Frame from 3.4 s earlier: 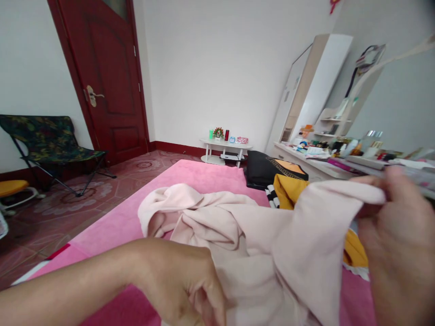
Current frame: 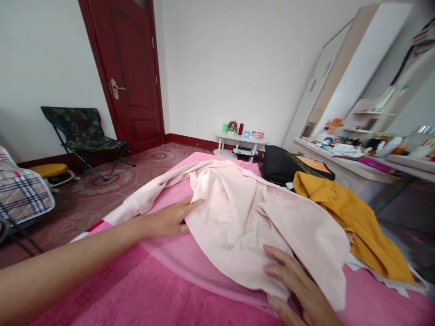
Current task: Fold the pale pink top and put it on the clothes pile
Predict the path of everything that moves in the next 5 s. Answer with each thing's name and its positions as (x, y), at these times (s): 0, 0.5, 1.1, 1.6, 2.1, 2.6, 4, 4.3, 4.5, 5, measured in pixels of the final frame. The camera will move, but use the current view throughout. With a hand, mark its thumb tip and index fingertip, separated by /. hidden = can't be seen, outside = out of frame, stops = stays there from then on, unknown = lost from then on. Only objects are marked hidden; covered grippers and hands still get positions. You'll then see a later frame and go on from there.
pale pink long-sleeved top: (241, 222) (243, 227) (247, 225) (240, 221) (243, 206) (255, 195) hidden hidden (229, 233) (239, 222)
left hand: (192, 229)/(205, 201) (192, 222)/(196, 194) (201, 205)/(216, 188) (198, 209)/(210, 203) (204, 205)/(216, 187) (200, 192)/(212, 184) unknown

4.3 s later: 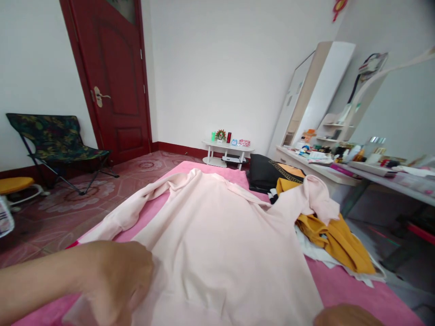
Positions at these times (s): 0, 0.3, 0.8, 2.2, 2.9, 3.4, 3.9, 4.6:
pale pink long-sleeved top: hidden (217, 242) (228, 230) (227, 232) (220, 237) (211, 237) (210, 235) (212, 232)

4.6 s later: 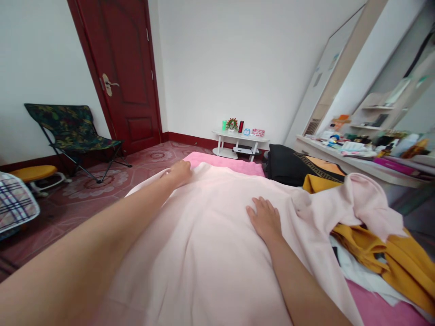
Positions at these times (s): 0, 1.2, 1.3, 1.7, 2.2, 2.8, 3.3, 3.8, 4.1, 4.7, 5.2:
pale pink long-sleeved top: (224, 235) (231, 235) (230, 237) (232, 240) (228, 248) (218, 242) (229, 252) (225, 242) (222, 242) (219, 243) (251, 244)
right hand: (250, 207)/(254, 199) (250, 206)/(254, 199) (250, 206)/(254, 199) (250, 206)/(253, 199) (250, 208)/(253, 200) (252, 208)/(253, 201) (293, 203)/(292, 197) (257, 198)/(250, 191) (227, 193)/(226, 174) (247, 161)/(247, 159) (286, 185)/(281, 187)

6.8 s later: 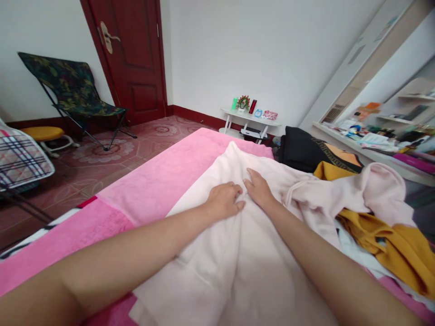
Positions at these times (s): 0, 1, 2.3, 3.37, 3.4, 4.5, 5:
pale pink long-sleeved top: (248, 231) (254, 245) (252, 206) (250, 198) (250, 198) (257, 217) (257, 224)
left hand: (244, 203)/(243, 195) (222, 263)/(232, 272) (243, 189)/(242, 177) (243, 188)/(236, 168) (242, 188)/(236, 168) (243, 190)/(238, 176) (240, 180)/(236, 171)
right hand: (245, 180)/(245, 169) (256, 187)/(246, 179) (261, 168)/(267, 164) (239, 146)/(237, 146) (239, 147)/(237, 146) (318, 184)/(304, 171) (320, 133)/(308, 131)

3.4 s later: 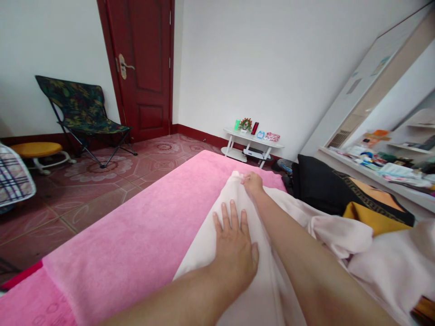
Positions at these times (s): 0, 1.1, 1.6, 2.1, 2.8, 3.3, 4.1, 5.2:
pale pink long-sleeved top: (265, 254) (279, 295) (286, 322) outside (306, 324) (287, 323) (281, 277) (271, 325)
left hand: (256, 243)/(245, 211) (257, 247)/(248, 221) (253, 233)/(247, 216) (223, 196)/(226, 198) (238, 245)/(243, 228) (235, 233)/(228, 224) (240, 184)/(236, 185) (244, 246)/(240, 219)
right hand: (246, 177)/(244, 174) (365, 245)/(338, 220) (367, 179)/(345, 174) (317, 313)/(303, 305) outside outside/(255, 308) outside/(232, 286) (282, 286)/(266, 277)

